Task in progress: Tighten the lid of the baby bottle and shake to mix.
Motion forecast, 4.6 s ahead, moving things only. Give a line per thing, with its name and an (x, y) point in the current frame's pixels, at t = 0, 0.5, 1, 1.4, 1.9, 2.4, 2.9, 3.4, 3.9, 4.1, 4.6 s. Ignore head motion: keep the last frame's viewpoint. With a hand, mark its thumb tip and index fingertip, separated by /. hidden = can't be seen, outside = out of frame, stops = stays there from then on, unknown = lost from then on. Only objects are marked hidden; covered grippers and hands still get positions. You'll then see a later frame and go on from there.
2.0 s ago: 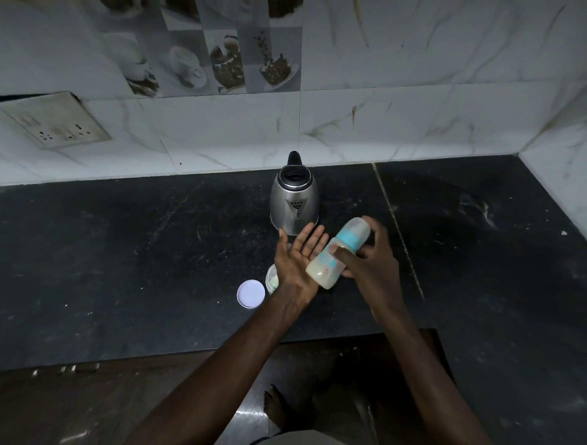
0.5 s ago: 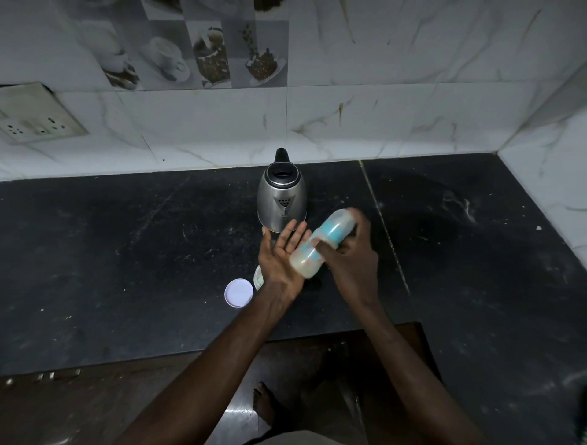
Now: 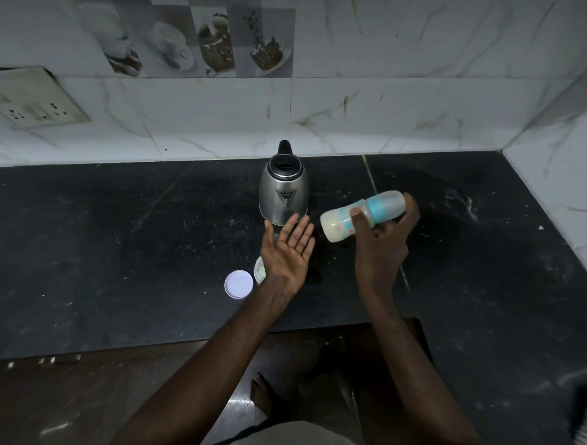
baby bottle with blue collar and clear cap: (363, 216) (334, 232) (350, 225) (329, 238) (357, 224) (357, 220) (338, 236) (360, 236) (389, 223) (353, 244) (354, 250)
left hand: (275, 221)/(301, 221) (279, 220)/(307, 222) (280, 223)/(308, 222) (284, 219)/(311, 220) (283, 218)/(310, 220) (281, 217)/(308, 218) (287, 222)/(313, 223) (293, 222)/(317, 224) (296, 225)/(321, 226) (300, 225)/(325, 228) (295, 229)/(321, 230)
right hand: (353, 212)/(399, 196) (328, 231)/(366, 200) (343, 221)/(385, 197) (326, 236)/(362, 203) (348, 218)/(395, 198) (351, 218)/(396, 195) (335, 233)/(370, 199) (353, 232)/(398, 203) (381, 222)/(433, 204) (348, 242)/(388, 208) (349, 246)/(389, 220)

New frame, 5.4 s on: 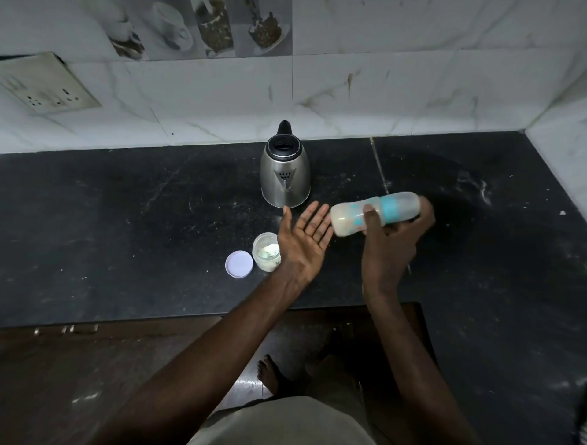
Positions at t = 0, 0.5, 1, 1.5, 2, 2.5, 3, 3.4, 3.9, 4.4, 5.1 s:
baby bottle with blue collar and clear cap: (375, 213) (370, 207) (337, 216) (341, 209) (360, 195) (337, 208) (321, 217) (326, 207) (313, 211) (333, 199) (302, 219)
left hand: (293, 207)/(321, 208) (291, 201)/(318, 201) (290, 202)/(318, 203) (288, 199)/(316, 200) (285, 199)/(314, 200) (283, 199)/(312, 200) (276, 200)/(306, 201) (273, 201)/(303, 201) stops
right hand: (364, 208)/(414, 196) (365, 203)/(411, 189) (335, 214)/(372, 187) (337, 205)/(377, 175) (351, 194)/(398, 173) (334, 204)/(373, 176) (319, 210)/(357, 183) (324, 201)/(365, 176) (313, 204)/(352, 178) (326, 193)/(370, 180) (303, 216)/(337, 187)

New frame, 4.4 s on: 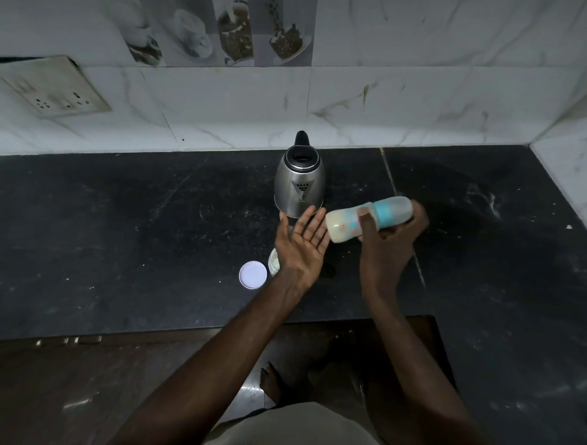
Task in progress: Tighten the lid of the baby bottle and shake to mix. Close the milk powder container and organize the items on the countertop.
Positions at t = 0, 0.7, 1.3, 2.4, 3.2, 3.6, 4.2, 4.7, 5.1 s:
baby bottle with blue collar and clear cap: (369, 218) (335, 237) (345, 244) (335, 265) stops
round pale lavender lid: (253, 274) (253, 274) (253, 274) (253, 274) (253, 274) (258, 271) (280, 242) (288, 254) (287, 259)
left hand: (290, 212)/(318, 213) (292, 214)/(320, 216) (295, 219)/(322, 221) (264, 226)/(288, 225) (263, 282)/(256, 251) (265, 280)/(255, 261) (294, 247)/(274, 240) (296, 271)/(281, 257) (304, 274)/(276, 248)
right hand: (358, 211)/(402, 199) (333, 232)/(367, 204) (341, 241)/(376, 209) (326, 276)/(344, 248) (357, 282)/(368, 254) (347, 273)/(356, 247) (316, 248)/(312, 235) (287, 267)/(290, 235) (290, 275)/(286, 237)

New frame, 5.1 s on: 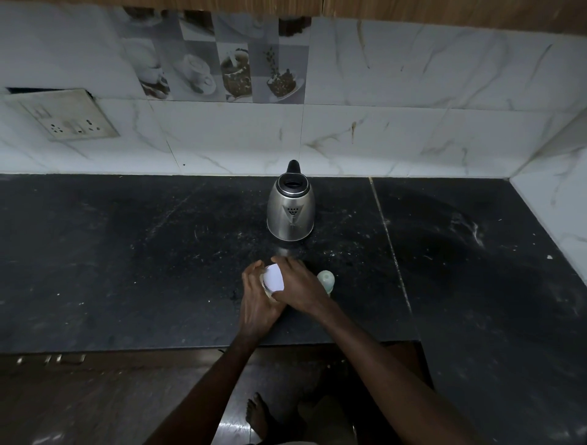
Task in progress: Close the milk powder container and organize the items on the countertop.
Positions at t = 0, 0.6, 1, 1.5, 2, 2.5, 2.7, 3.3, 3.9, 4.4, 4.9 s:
left hand: (290, 293)/(264, 267) (287, 299)/(254, 262) (287, 302)/(256, 266) (286, 304)/(262, 269) (285, 305)/(262, 271) (285, 306)/(260, 270) (286, 302)/(260, 268) (283, 302)/(260, 268) (283, 300)/(260, 269) (287, 307)/(260, 268) (287, 307)/(259, 265)
right hand: (277, 295)/(275, 257) (278, 294)/(267, 260) (275, 297)/(270, 269) (275, 291)/(269, 268) (275, 289)/(271, 271) (270, 288)/(266, 271) (263, 289)/(268, 274) (266, 287)/(273, 268) (276, 284)/(280, 278) (303, 291)/(300, 276) (324, 302)/(328, 263)

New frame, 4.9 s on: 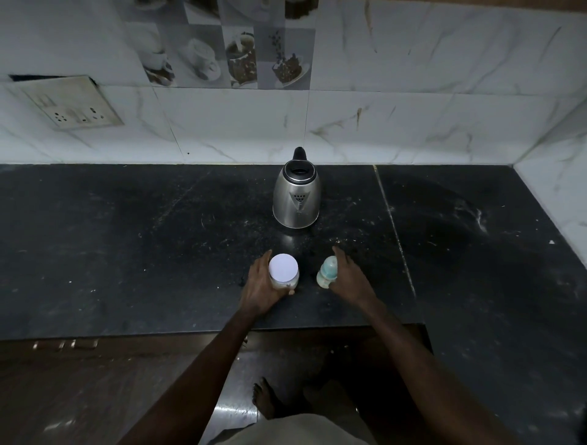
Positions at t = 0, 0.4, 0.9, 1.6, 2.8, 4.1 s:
baby bottle with blue collar and clear cap: (327, 272) (328, 277) (325, 256) (327, 258) (312, 230) (308, 229)
round pale lavender lid: (283, 268) (282, 267) (281, 232) (282, 227) stops
clear milk powder jar: (284, 277) (283, 276) (282, 241) (284, 235) stops
left hand: (295, 292)/(267, 252) (293, 287)/(267, 253) (295, 250)/(269, 225) (292, 247)/(274, 222) (291, 244)/(275, 219) (292, 244)/(268, 217)
right hand: (331, 286)/(335, 249) (325, 289)/(333, 259) (322, 266)/(327, 248) (325, 270)/(330, 247) (313, 241)/(316, 225) (321, 239)/(320, 220)

